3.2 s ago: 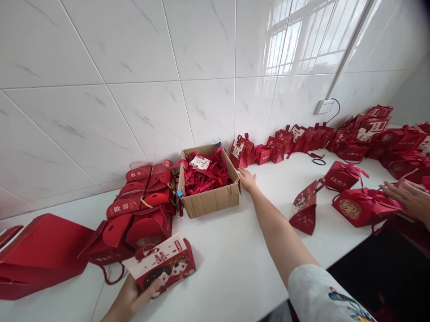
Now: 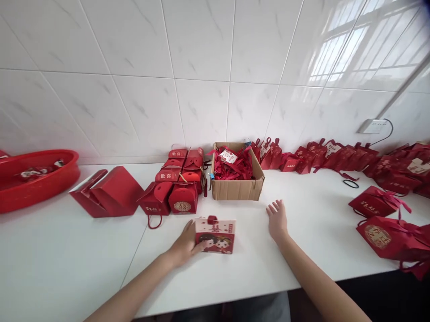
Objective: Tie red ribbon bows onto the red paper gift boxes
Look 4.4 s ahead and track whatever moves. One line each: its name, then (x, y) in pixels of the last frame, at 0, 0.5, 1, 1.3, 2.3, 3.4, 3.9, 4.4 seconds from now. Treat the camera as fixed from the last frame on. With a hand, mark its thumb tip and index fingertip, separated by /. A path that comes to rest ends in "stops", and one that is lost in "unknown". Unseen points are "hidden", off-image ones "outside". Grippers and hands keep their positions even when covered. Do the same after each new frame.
red gift box with cartoon couple print: (215, 236) (277, 215) (282, 164) (281, 163) (278, 167) stops
plain red gift box with window: (120, 191) (120, 191) (120, 191) (120, 191) (120, 191) (189, 203) (214, 227) (218, 222)
white and red printed card tag: (228, 157) (228, 157) (228, 157) (228, 157) (228, 157) (228, 157) (226, 155) (260, 148)
left hand: (208, 241)/(209, 225) (229, 237)/(223, 216) (224, 236)/(223, 215) (226, 240)/(224, 215) (108, 197)/(91, 199) (171, 184)/(171, 156) (197, 209)/(215, 205) (210, 208)/(218, 202)
right hand: (279, 202)/(271, 197) (275, 227)/(285, 217) (276, 174)/(288, 169) (272, 175)/(290, 170) (277, 209)/(292, 199) (234, 162)/(231, 162) (219, 160)/(221, 158) (260, 152)/(261, 153)

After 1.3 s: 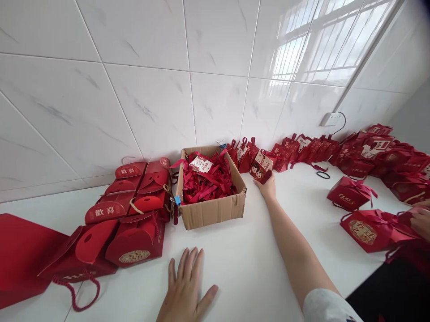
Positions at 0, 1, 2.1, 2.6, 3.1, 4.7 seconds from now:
plain red gift box with window: (24, 258) (24, 258) (139, 263) (188, 290) (196, 268) (200, 268)
white and red printed card tag: (200, 164) (200, 164) (200, 164) (199, 164) (238, 155) (198, 256)
left hand: (209, 287)/(203, 251) outside (18, 311)/(37, 218) (138, 298)/(173, 280) (170, 274)/(185, 254) (159, 278)/(172, 233)
right hand: (254, 180)/(271, 171) (265, 222)/(278, 206) (206, 179)/(203, 179) (188, 175)/(192, 170) (238, 165)/(240, 165) (203, 260)/(195, 257)

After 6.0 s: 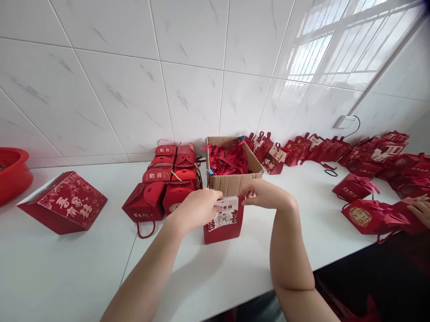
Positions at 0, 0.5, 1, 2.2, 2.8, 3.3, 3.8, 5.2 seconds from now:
plain red gift box with window: (224, 222) (224, 222) (224, 222) (224, 223) (225, 222) (221, 217) (212, 214) hidden
white and red printed card tag: (224, 213) (226, 213) (226, 213) (226, 216) (226, 215) (221, 204) (210, 199) hidden
left hand: (219, 206)/(215, 212) (220, 207)/(216, 213) (221, 207)/(218, 213) (222, 208)/(218, 214) (223, 206)/(223, 207) (212, 195)/(216, 196) (199, 191)/(201, 191) (209, 165)/(206, 167)
right hand: (243, 202)/(238, 204) (244, 205)/(240, 198) (245, 205)/(241, 198) (230, 205)/(231, 208) (230, 207)/(231, 209) (223, 193)/(225, 193) (211, 187)/(212, 187) unknown

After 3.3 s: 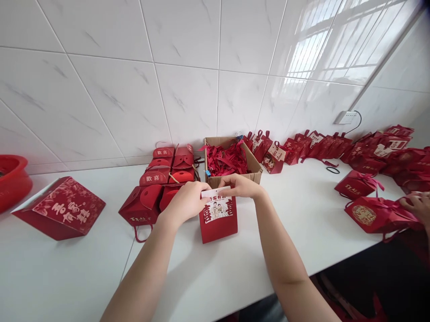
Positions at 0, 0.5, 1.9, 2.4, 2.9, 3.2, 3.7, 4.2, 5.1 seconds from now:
plain red gift box with window: (218, 219) (209, 216) hidden (286, 202) (285, 190) (257, 168) (202, 190) (214, 188) (212, 192)
white and red printed card tag: (218, 206) (207, 201) hidden (304, 199) (300, 184) (259, 159) (200, 176) (213, 165) (212, 177)
short red ribbon: hidden hidden hidden hidden (224, 153) (219, 164) (196, 175) (214, 169) (210, 177)
left hand: (209, 197)/(212, 197) (196, 192)/(198, 193) (205, 166)/(202, 168) (212, 170)/(215, 171) (220, 156)/(218, 158) (205, 157)/(200, 168) (198, 174)/(195, 187) (214, 171)/(216, 176) (211, 173)/(212, 173)
right hand: (220, 194)/(222, 194) (207, 188)/(209, 188) unknown

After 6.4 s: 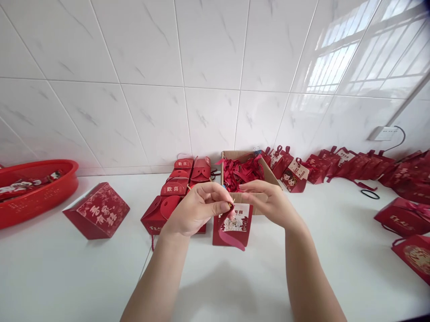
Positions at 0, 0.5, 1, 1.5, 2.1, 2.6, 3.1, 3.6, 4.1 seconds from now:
plain red gift box with window: (232, 224) (232, 224) (232, 224) (233, 227) (236, 231) stops
white and red printed card tag: (236, 217) (236, 217) (236, 217) (235, 220) (237, 225) stops
short red ribbon: (227, 233) (234, 229) (232, 218) (211, 192) (220, 204) stops
left hand: (232, 205)/(229, 205) (241, 209)/(237, 209) (234, 205)/(233, 204) (217, 190)/(226, 191) (233, 210)/(232, 208) stops
right hand: (242, 202)/(240, 200) (241, 211)/(238, 207) (243, 207)/(243, 206) (239, 202)/(237, 199) (245, 212)/(247, 210) (246, 214)/(249, 207) (247, 212)/(250, 210) (243, 215)/(250, 210) (241, 215)/(249, 211)

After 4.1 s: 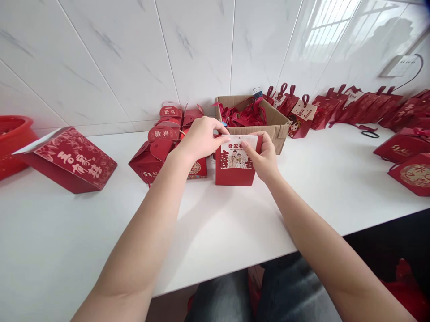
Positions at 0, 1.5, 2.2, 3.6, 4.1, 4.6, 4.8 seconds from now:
short red ribbon: (218, 133) (230, 144) (233, 148) (229, 150) (218, 169) (227, 141) (229, 143)
left hand: (230, 139)/(229, 141) (240, 135)/(235, 142) (243, 137)/(239, 133) (235, 141)/(235, 139) (224, 166)/(218, 168) (233, 153)/(221, 136) (219, 151)/(213, 146)
right hand: (242, 142)/(250, 140) (242, 143)/(250, 141) (244, 142)/(251, 139) (241, 149)/(248, 145) (225, 167)/(234, 166) (247, 144)/(260, 146) (248, 141)/(261, 144)

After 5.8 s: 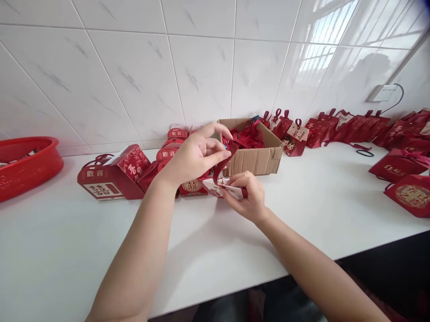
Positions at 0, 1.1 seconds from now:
short red ribbon: (223, 163) (223, 172)
left hand: (229, 152)/(231, 143) (224, 174)/(229, 173)
right hand: (224, 190)/(233, 191) (230, 185)/(241, 184)

